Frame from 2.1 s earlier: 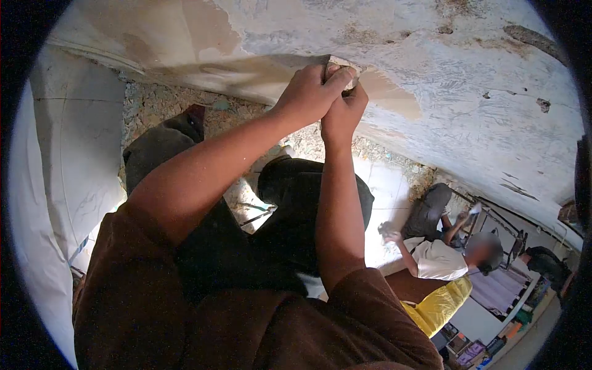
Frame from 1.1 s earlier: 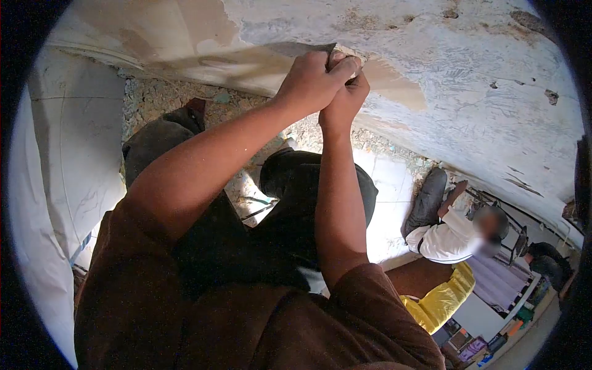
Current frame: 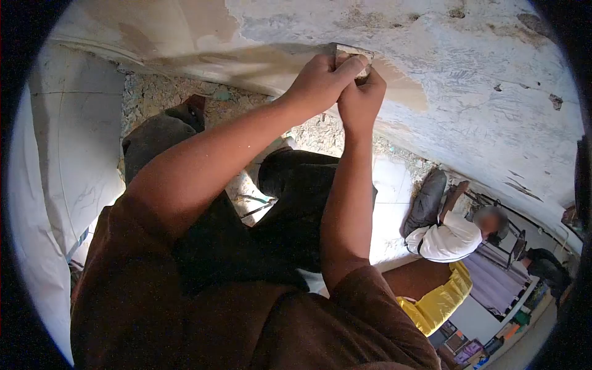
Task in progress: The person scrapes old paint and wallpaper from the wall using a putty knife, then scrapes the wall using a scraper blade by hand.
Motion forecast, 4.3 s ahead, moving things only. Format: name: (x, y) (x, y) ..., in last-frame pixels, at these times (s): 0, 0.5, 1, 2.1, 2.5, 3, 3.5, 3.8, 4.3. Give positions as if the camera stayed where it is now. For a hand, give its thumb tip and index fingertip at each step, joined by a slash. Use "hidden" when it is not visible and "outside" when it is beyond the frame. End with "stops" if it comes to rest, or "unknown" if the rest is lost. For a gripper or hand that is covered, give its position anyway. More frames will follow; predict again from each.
left hand: (360, 60)/(357, 76) (356, 63)/(347, 70) (356, 64)/(351, 69) (358, 61)/(344, 72) (359, 62)/(348, 72) (358, 61)/(351, 70) (356, 63)/(338, 72) stops

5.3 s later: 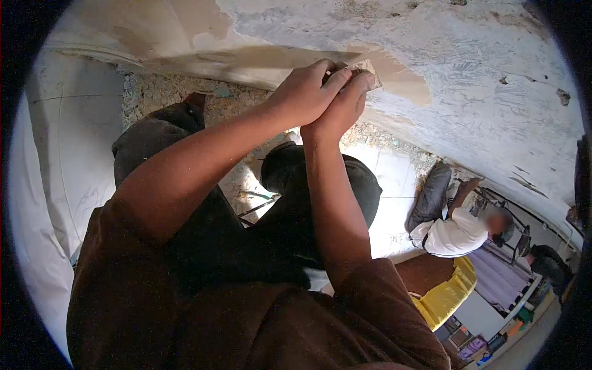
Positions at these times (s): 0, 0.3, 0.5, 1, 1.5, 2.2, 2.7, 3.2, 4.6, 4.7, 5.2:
metal putty knife: (359, 74) (355, 70) (352, 67) (350, 59) (347, 57) (354, 58) (348, 52) (350, 53) (348, 50) stops
left hand: (347, 71)/(333, 81) (336, 80)/(326, 75) (341, 78)/(336, 69) (338, 69)/(339, 60) (339, 67)/(335, 60) (349, 67)/(344, 62) (337, 60)/(333, 53) (343, 63)/(333, 59) (339, 62)/(334, 54) stops
right hand: (371, 76)/(342, 70) (363, 70)/(341, 69) (368, 72)/(347, 68) (362, 63)/(331, 53) (361, 59)/(333, 50) (368, 62)/(340, 50) (359, 55)/(327, 42) (364, 56)/(334, 46) (365, 53)/(332, 46) (362, 53)/(332, 46) (367, 50)/(333, 39)

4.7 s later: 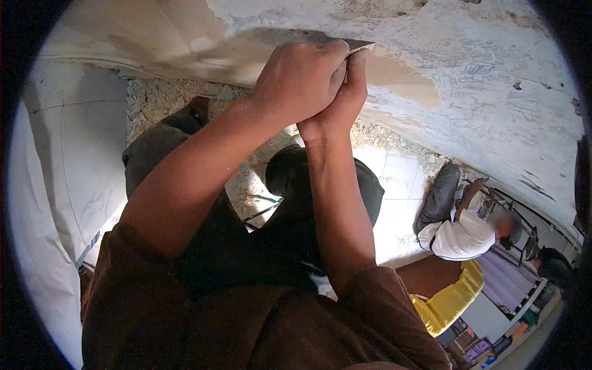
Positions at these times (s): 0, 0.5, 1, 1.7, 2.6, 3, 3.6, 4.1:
metal putty knife: (352, 52) (354, 49) (379, 58) (369, 52) (367, 56) (373, 57) (372, 58) (363, 56)
left hand: (341, 65)/(337, 57) (342, 63)/(337, 55) (368, 69)/(360, 62) (353, 65)/(348, 55) (353, 67)/(346, 61) (358, 65)/(350, 60) (354, 68)/(347, 63) (348, 66)/(338, 62)
right hand: (367, 55)/(335, 48) (372, 52)/(336, 41) (390, 61)/(358, 47) (373, 57)/(341, 37) (373, 61)/(342, 44) (375, 59)/(346, 41) (374, 63)/(346, 48) (370, 61)/(338, 44)

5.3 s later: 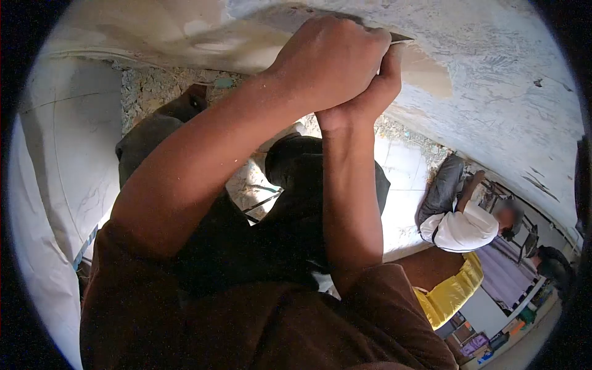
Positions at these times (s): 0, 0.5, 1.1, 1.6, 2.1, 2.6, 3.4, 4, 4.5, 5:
metal putty knife: (393, 43) (396, 44) (382, 41) (398, 48) (383, 42) (383, 42) (378, 42) (393, 49) (375, 40) (389, 47)
right hand: (395, 46)/(360, 27) (400, 50)/(369, 30) (383, 47)/(353, 28) (399, 51)/(368, 29) (388, 47)/(358, 31) (386, 48)/(353, 26) (382, 47)/(351, 27) (393, 54)/(362, 33) (387, 44)/(354, 25) (398, 52)/(371, 30)

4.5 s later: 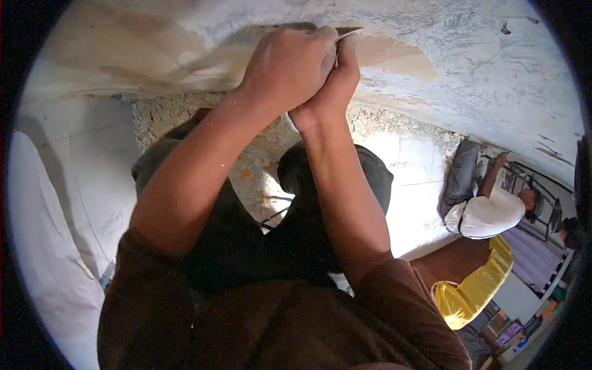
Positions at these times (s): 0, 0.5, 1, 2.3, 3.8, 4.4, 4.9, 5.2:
metal putty knife: (340, 38) (356, 41) (321, 48) (294, 19) (333, 43) (344, 40) (341, 42) (339, 41)
left hand: (331, 50)/(323, 47) (348, 54)/(338, 49) (319, 64)/(330, 35) (244, 27)/(258, 19) (347, 45)/(350, 32) (357, 43)/(358, 33) (351, 45)/(351, 35) (350, 44)/(350, 37)
right hand: (354, 38)/(317, 28) (367, 43)/(334, 29) (349, 34)/(316, 32) (335, 36)/(324, 28) (358, 40)/(318, 20) (359, 38)/(327, 21) (357, 39)/(325, 23) (351, 39)/(318, 23)

